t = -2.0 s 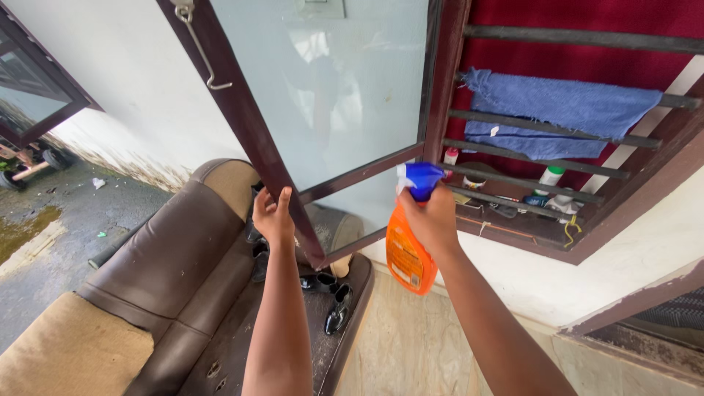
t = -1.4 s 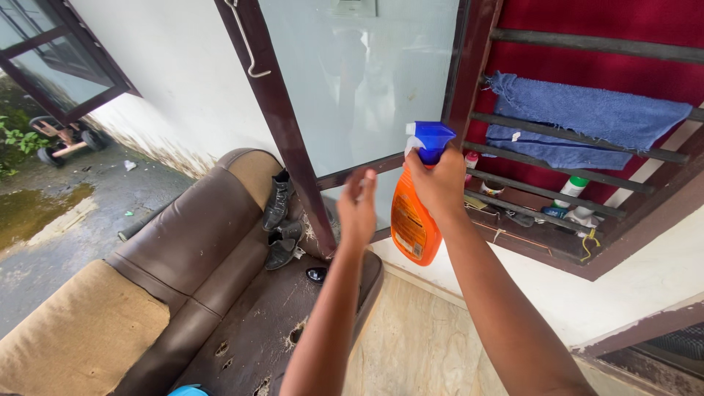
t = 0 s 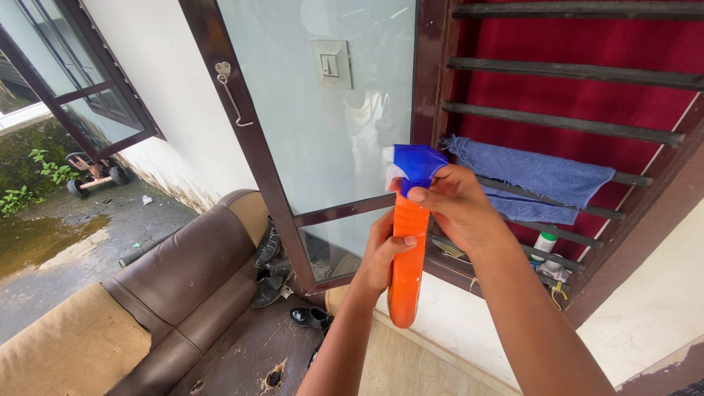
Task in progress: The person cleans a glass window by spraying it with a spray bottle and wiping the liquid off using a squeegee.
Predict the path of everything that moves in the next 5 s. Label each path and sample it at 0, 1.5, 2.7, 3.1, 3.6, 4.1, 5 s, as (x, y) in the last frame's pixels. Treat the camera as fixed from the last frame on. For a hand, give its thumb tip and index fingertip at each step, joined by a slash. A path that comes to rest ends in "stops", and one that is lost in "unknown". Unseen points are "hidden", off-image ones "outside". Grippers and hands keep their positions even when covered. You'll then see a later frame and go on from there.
orange spray bottle with blue nozzle: (408, 236) outside outside outside outside outside outside
left hand: (411, 243)/(421, 219) outside outside outside outside outside outside
right hand: (414, 194)/(405, 179) outside outside outside outside outside outside

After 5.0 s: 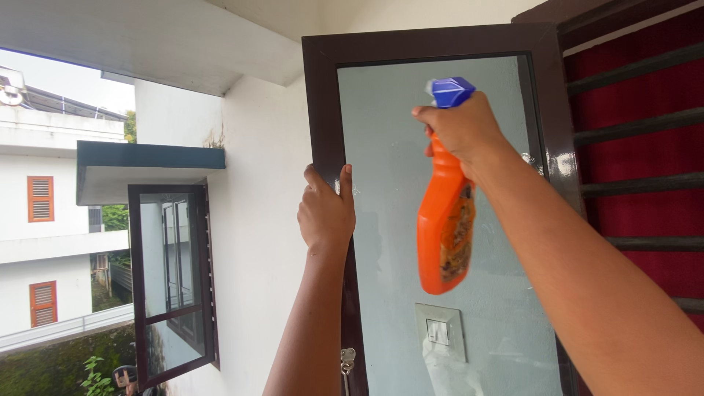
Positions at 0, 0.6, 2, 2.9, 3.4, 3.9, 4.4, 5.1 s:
orange spray bottle with blue nozzle: (447, 200) (552, 221) outside outside (566, 387) outside outside outside
left hand: (348, 168)/(308, 174) (351, 173)/(313, 180) (485, 380)/(453, 340) outside outside outside outside outside
right hand: (413, 113)/(424, 119) (522, 127)/(552, 124) (428, 327)/(446, 374) (580, 370)/(586, 374) (553, 289)/(568, 330) (546, 389)/outside outside outside

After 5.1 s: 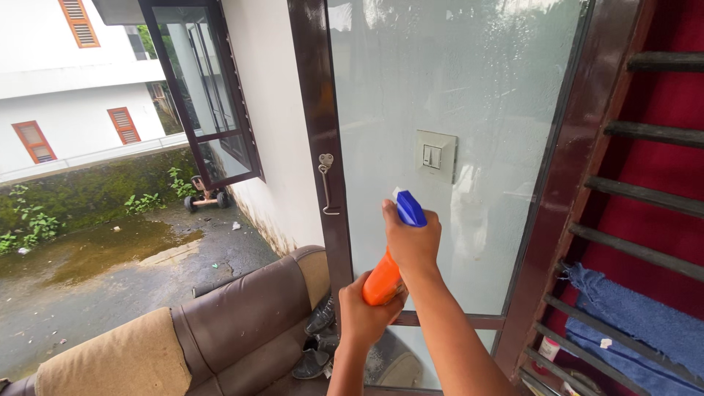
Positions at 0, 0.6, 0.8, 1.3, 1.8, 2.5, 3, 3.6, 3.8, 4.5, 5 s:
orange spray bottle with blue nozzle: (387, 270) (404, 374) (424, 393) (471, 340) (465, 364) (429, 357) (448, 357) (403, 363) (381, 353) (371, 363) (376, 296)
left hand: (405, 291)/(392, 281) outside/(404, 387) outside (476, 371)/(469, 343) (468, 394)/(461, 370) (435, 389)/(424, 372) (448, 387)/(443, 365) (414, 392)/(403, 376) (391, 382)/(382, 365) (384, 388)/(374, 374) (390, 318)/(378, 304)
right hand: (384, 200)/(394, 229) (405, 314)/(410, 331) (421, 334)/(423, 340) (475, 279)/(481, 296) (477, 310)/(477, 323) (426, 308)/(430, 308) (456, 301)/(460, 319) (403, 305)/(404, 314) (374, 303)/(384, 312) (364, 311)/(366, 321) (371, 249)/(373, 261)

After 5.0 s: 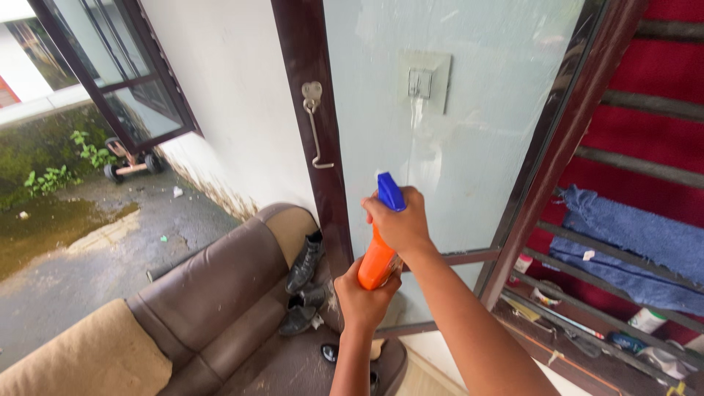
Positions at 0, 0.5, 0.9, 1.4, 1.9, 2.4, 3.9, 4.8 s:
orange spray bottle with blue nozzle: (380, 251) (459, 68) outside outside outside (545, 187) (428, 344) (471, 328)
left hand: (397, 271)/(379, 259) (463, 128)/(443, 123) (486, 17)/(456, 12) outside outside (552, 220)/(522, 195) (432, 364)/(420, 343) (477, 345)/(459, 326)
right hand: (367, 200)/(372, 213) outside outside outside unknown

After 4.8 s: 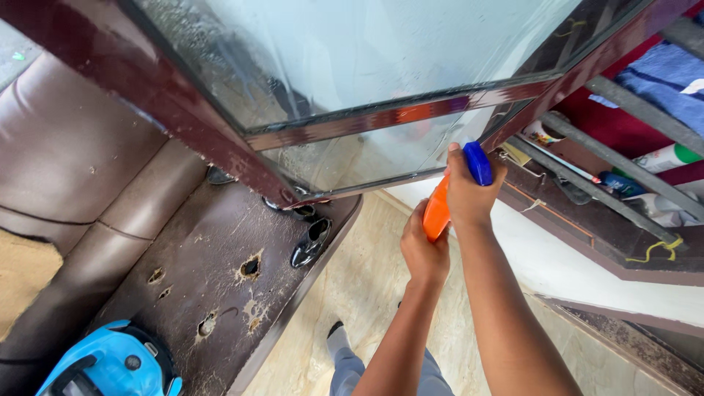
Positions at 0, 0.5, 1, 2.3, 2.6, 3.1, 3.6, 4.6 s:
orange spray bottle with blue nozzle: (442, 201) (395, 222) (367, 230) (244, 292) (216, 268) (174, 230) (158, 230) (128, 245)
left hand: (448, 219)/(426, 199) (407, 238)/(388, 221) (376, 237)/(361, 218) (257, 295)/(244, 286) (242, 275)/(223, 267) (195, 237)/(182, 235) (180, 239)/(166, 238) outside
right hand: (452, 146)/(467, 156) (388, 177)/(397, 191) (360, 182)/(369, 187) (266, 317)/(269, 285) (243, 291)/(246, 262) (222, 272)/(227, 258) (218, 273)/(222, 260) (166, 305)/(169, 294)

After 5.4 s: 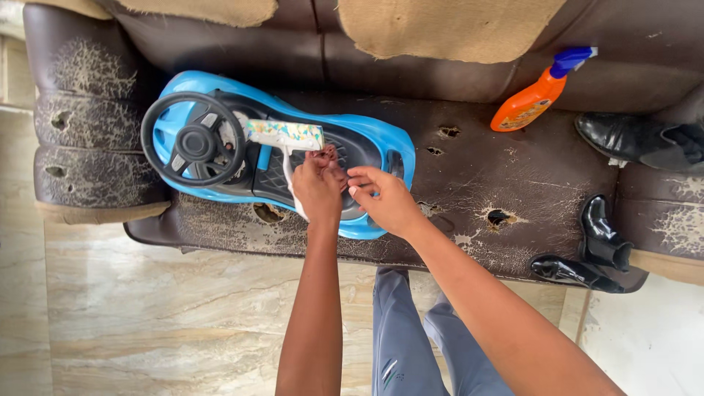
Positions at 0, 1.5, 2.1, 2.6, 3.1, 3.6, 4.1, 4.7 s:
white squeegee with colorful blade: (285, 143) (322, 244) (462, 312) hidden hidden hidden hidden hidden
crumpled reddish-pink rag: (328, 163) (350, 165) (342, 166) hidden hidden hidden hidden hidden
left hand: (328, 167)/(324, 163) (347, 262)/(318, 237) (422, 289)/(408, 283) unknown
right hand: (352, 190)/(349, 171) (363, 173)/(363, 151) (485, 275)/(474, 252) outside unknown

